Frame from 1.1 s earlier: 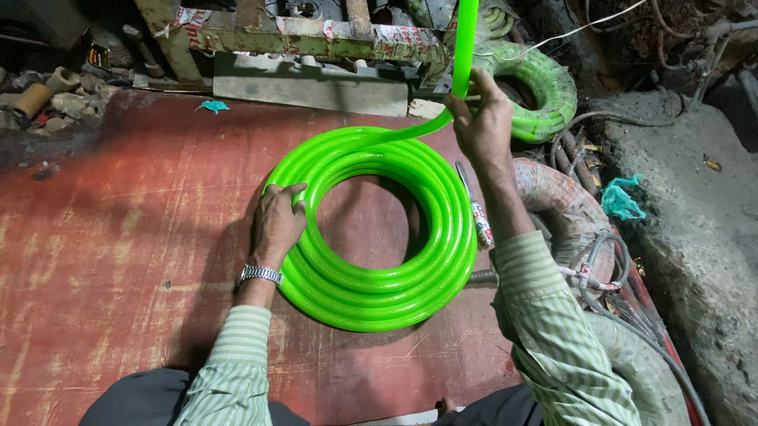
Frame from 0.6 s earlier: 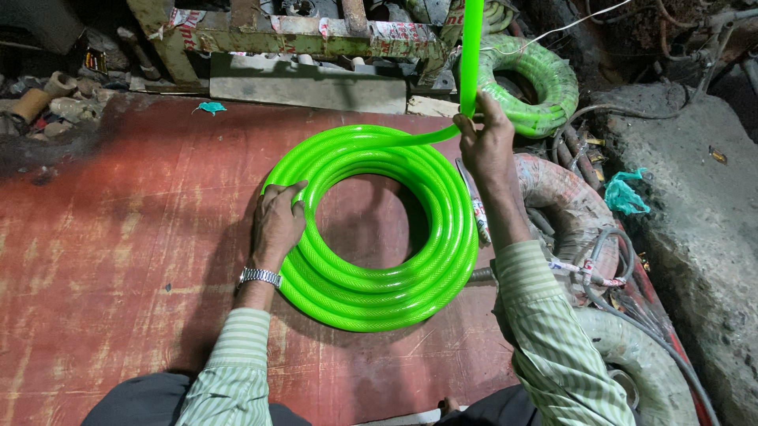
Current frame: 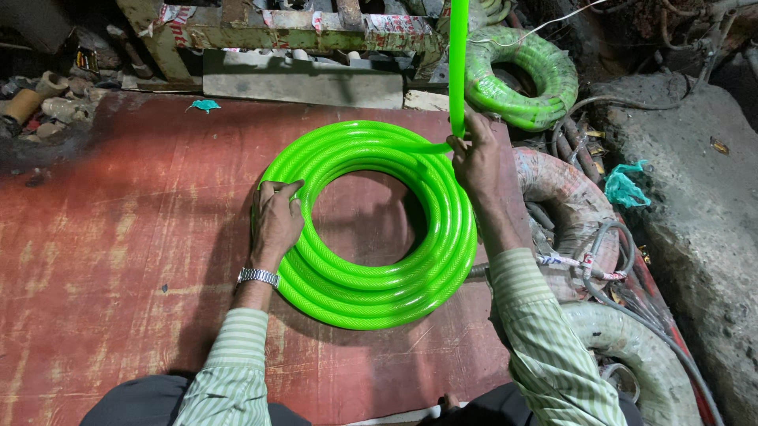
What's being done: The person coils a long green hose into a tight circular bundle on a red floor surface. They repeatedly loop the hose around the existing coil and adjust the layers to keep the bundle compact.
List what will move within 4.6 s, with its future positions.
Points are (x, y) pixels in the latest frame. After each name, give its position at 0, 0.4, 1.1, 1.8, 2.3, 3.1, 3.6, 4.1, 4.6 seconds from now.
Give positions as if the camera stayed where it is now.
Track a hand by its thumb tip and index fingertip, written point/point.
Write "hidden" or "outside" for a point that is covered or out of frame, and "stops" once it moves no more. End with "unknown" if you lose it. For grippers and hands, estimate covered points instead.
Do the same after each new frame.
long bright green hose: (378, 156) (378, 157) (377, 158) (383, 158) (385, 158) (384, 157) (390, 159) (406, 165) (405, 170)
left hand: (297, 202)/(304, 183) (296, 202)/(303, 182) (296, 206)/(297, 183) (300, 205)/(301, 183) (300, 205)/(302, 184) (302, 204)/(304, 183) (322, 206)/(320, 184) (440, 131)/(393, 88) (405, 124)/(379, 104)
right hand: (449, 134)/(456, 110) (452, 151)/(460, 132) (499, 129)/(527, 107) (482, 174)/(497, 148) (474, 200)/(487, 180) (460, 233)/(475, 212) (454, 248)/(465, 236) (454, 259)/(449, 238) (469, 247)/(456, 231)

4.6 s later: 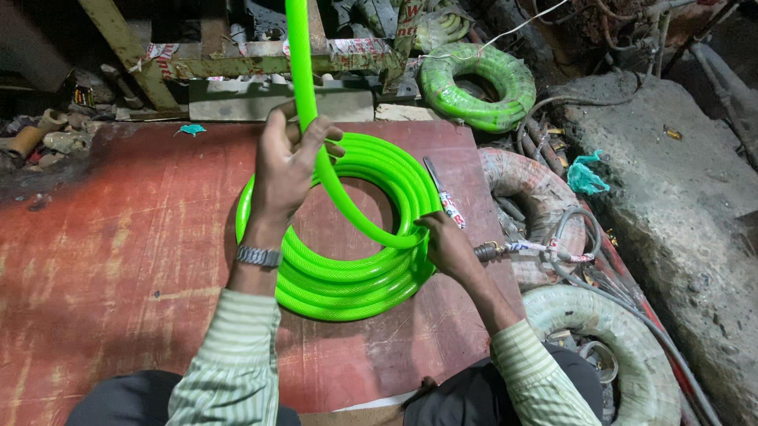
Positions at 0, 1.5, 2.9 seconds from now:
long bright green hose: (353, 166) (336, 166) (335, 163)
left hand: (329, 118)/(314, 106) (305, 207)/(311, 198) (258, 216)/(260, 202)
right hand: (428, 236)/(415, 223) (411, 240)/(426, 217) (380, 285)/(375, 275)

